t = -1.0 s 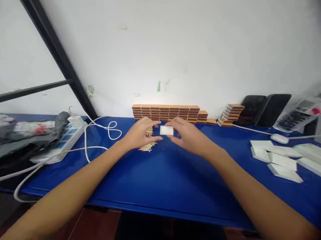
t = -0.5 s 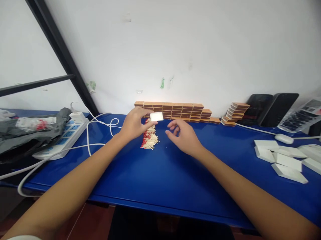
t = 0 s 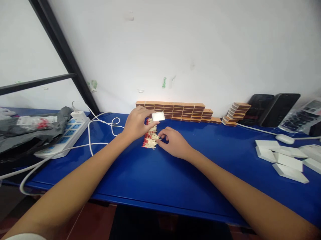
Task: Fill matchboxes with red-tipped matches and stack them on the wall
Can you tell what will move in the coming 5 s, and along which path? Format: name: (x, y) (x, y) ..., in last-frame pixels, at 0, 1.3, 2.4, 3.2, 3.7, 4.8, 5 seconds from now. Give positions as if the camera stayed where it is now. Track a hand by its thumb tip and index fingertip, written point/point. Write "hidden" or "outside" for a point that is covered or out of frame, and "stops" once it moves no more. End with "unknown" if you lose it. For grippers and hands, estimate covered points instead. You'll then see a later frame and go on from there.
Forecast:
white matchbox tray: (158, 116) (166, 132) (168, 135) stops
left hand: (157, 121)/(156, 114) (166, 138)/(166, 129) (169, 140)/(168, 131) (171, 142)/(169, 131) stops
right hand: (158, 140)/(159, 140) (174, 131)/(177, 134) (173, 136)/(175, 138) (174, 135)/(177, 136) (174, 134)/(175, 135) (172, 137)/(173, 138) (172, 137)/(173, 137)

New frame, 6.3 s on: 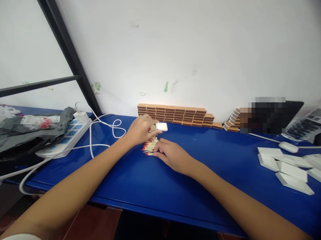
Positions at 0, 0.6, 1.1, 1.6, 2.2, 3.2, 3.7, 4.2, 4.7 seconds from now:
white matchbox tray: (161, 127) (163, 129) (163, 130) (163, 130) (168, 136) (163, 128) (163, 130) (168, 133) (164, 129)
small bunch of red-tipped matches: (150, 154) (157, 154) (158, 154) (159, 156) hidden hidden hidden hidden hidden
small bunch of red-tipped matches: hidden hidden hidden hidden hidden (151, 154) (153, 152) (168, 133) hidden
left hand: (162, 131)/(159, 123) (163, 133)/(161, 126) (163, 135)/(162, 126) (163, 135)/(162, 126) (170, 145)/(168, 133) (163, 133)/(161, 125) (162, 135)/(161, 125) (167, 141)/(165, 130) (163, 134)/(160, 125)
right hand: (155, 153)/(157, 155) (162, 152)/(164, 155) (163, 154)/(166, 157) (164, 154)/(166, 158) (174, 136)/(173, 138) (156, 153)/(155, 153) (161, 149)/(161, 151) (173, 133)/(173, 135) (154, 153)/(152, 153)

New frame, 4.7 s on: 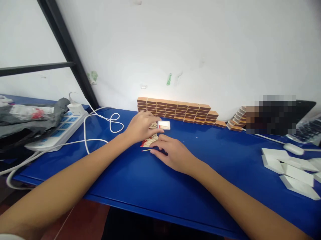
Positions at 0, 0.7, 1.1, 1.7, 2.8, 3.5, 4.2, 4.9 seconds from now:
white matchbox tray: (164, 125) (164, 124) (164, 127) (168, 130) (163, 126) (169, 132) (164, 126) (168, 131)
red-tipped match: (146, 150) (145, 152) (163, 133) hidden hidden hidden hidden hidden
red-tipped match: hidden hidden hidden hidden (153, 146) (169, 129) hidden hidden
small bunch of red-tipped matches: hidden hidden hidden hidden hidden (148, 149) (147, 153) (168, 129)
left hand: (163, 131)/(160, 121) (164, 130)/(160, 121) (162, 132)/(161, 122) (168, 138)/(165, 126) (163, 131)/(160, 122) (169, 140)/(167, 128) (164, 131)/(161, 121) (169, 138)/(165, 127)
right hand: (153, 150)/(151, 149) (152, 151)/(153, 154) (167, 134)/(167, 135) (174, 129)/(173, 130) (159, 146)/(160, 149) (173, 130)/(172, 132) (151, 153)/(153, 154) (173, 129)/(172, 131)

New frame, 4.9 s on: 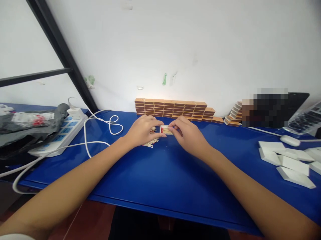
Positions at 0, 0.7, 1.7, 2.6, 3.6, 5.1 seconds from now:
white matchbox tray: (167, 130) (162, 124) (162, 126) (165, 131) (163, 127) (161, 124)
red-tipped match: hidden hidden (153, 152) (167, 128) hidden hidden
left hand: (167, 137)/(163, 126) (162, 130)/(159, 121) (162, 132)/(159, 123) (166, 137)/(162, 127) (162, 133)/(160, 124) (162, 129)/(157, 121)
right hand: (171, 128)/(170, 130) (154, 147)/(155, 150) (160, 149)/(160, 153) (173, 129)/(174, 131) (161, 147)/(164, 149) (167, 138)/(169, 141)

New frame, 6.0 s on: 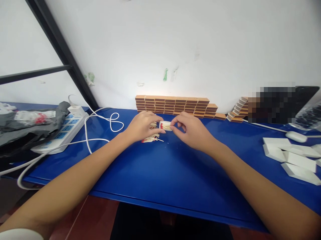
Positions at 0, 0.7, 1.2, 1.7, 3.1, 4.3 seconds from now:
left hand: (166, 133)/(163, 123) (162, 127)/(160, 118) (163, 126)/(159, 117) (165, 132)/(162, 122) (164, 128)/(159, 120) (164, 131)/(161, 120)
right hand: (173, 127)/(172, 128) (160, 140)/(161, 141) (160, 143)/(162, 146) (174, 127)/(174, 130) (167, 137)/(169, 140) (177, 142)/(178, 145)

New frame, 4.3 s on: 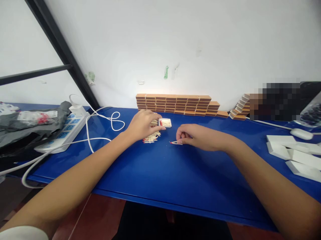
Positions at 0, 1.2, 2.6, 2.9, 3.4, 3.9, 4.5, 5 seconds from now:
white matchbox tray: (165, 123) (172, 130) (170, 130) (170, 130) (170, 130) (170, 129) (170, 130) (164, 118)
left hand: (165, 129)/(162, 119) (173, 136)/(169, 127) (173, 138)/(169, 127) (173, 138)/(169, 127) (173, 138)/(169, 128) (173, 138)/(169, 128) (174, 138)/(170, 129) (165, 123)/(160, 115)
right hand: (179, 140)/(179, 143) (175, 126)/(177, 129) (173, 130)/(175, 132) (173, 130)/(176, 132) (175, 129)/(173, 132) (174, 130)/(171, 133) (174, 132)/(172, 134) (172, 127)/(171, 131)

